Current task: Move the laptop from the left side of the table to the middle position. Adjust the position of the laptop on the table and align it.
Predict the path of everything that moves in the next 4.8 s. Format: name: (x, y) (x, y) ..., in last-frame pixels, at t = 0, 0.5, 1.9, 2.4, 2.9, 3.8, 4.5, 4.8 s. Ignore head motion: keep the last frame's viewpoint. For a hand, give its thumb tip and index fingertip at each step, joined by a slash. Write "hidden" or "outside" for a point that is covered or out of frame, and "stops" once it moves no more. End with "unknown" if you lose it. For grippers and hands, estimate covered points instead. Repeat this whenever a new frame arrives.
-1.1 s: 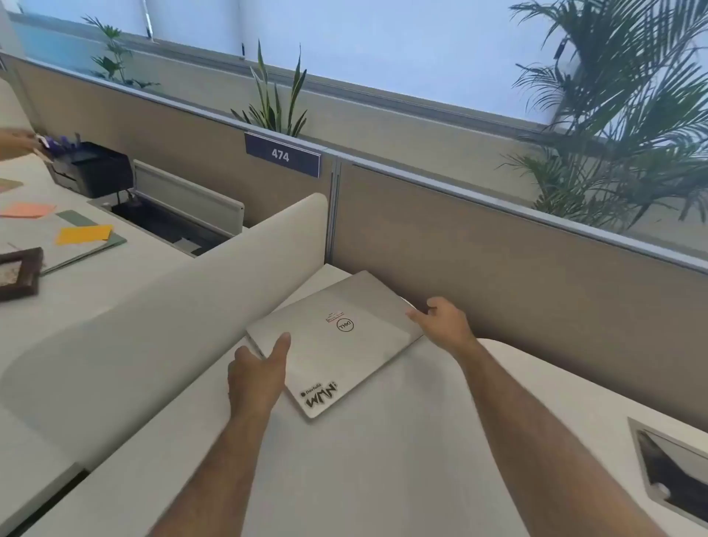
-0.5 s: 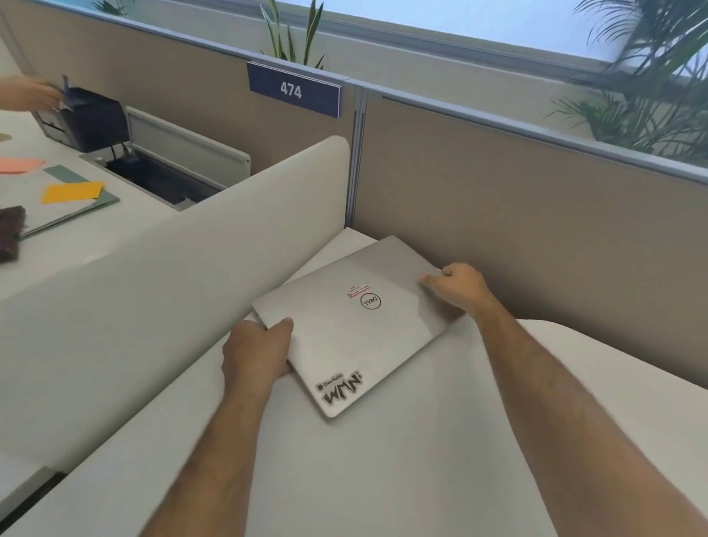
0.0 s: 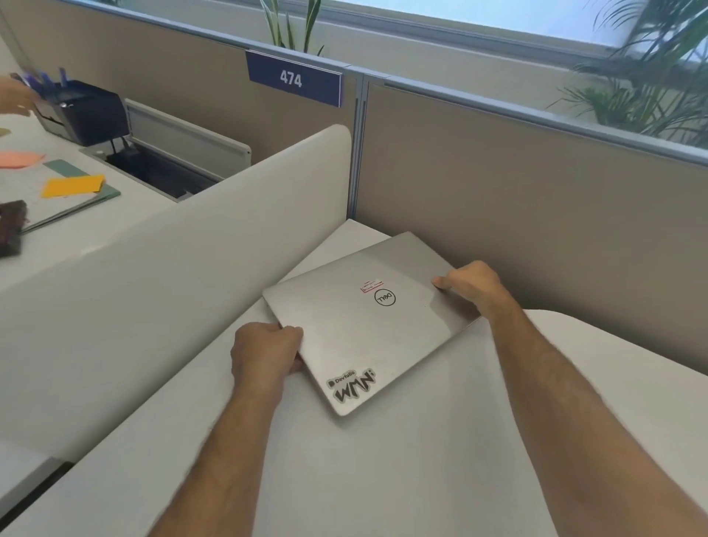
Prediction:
silver Dell laptop: (373, 317) (423, 378) outside outside outside outside stops
left hand: (298, 337)/(304, 342) (333, 397)/(329, 402) outside outside outside outside outside outside
right hand: (433, 283)/(451, 287) (497, 336)/(515, 343) outside outside outside outside outside outside

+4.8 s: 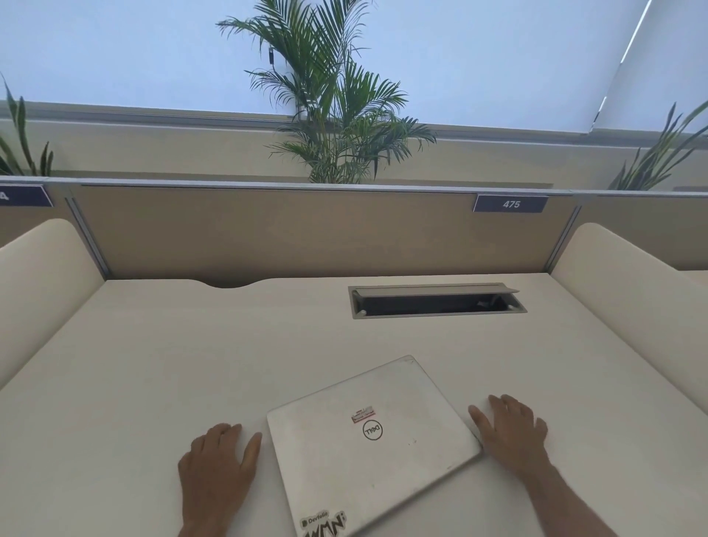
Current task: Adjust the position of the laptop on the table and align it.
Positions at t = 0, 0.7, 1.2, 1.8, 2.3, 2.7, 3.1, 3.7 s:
silver Dell laptop: (367, 447) (368, 448) (368, 443) (364, 433) (361, 428) stops
left hand: (255, 444)/(241, 436) (295, 429)/(283, 445) (295, 435)/(293, 418) (282, 432)/(289, 418) (280, 426)/(271, 415) (278, 424)/(269, 409) (281, 425)/(273, 415) (281, 429)/(270, 417)
right hand: (473, 411)/(491, 400) (429, 400)/(439, 401) (434, 403)/(440, 399) (430, 405)/(439, 401) (429, 408)/(440, 406) stops

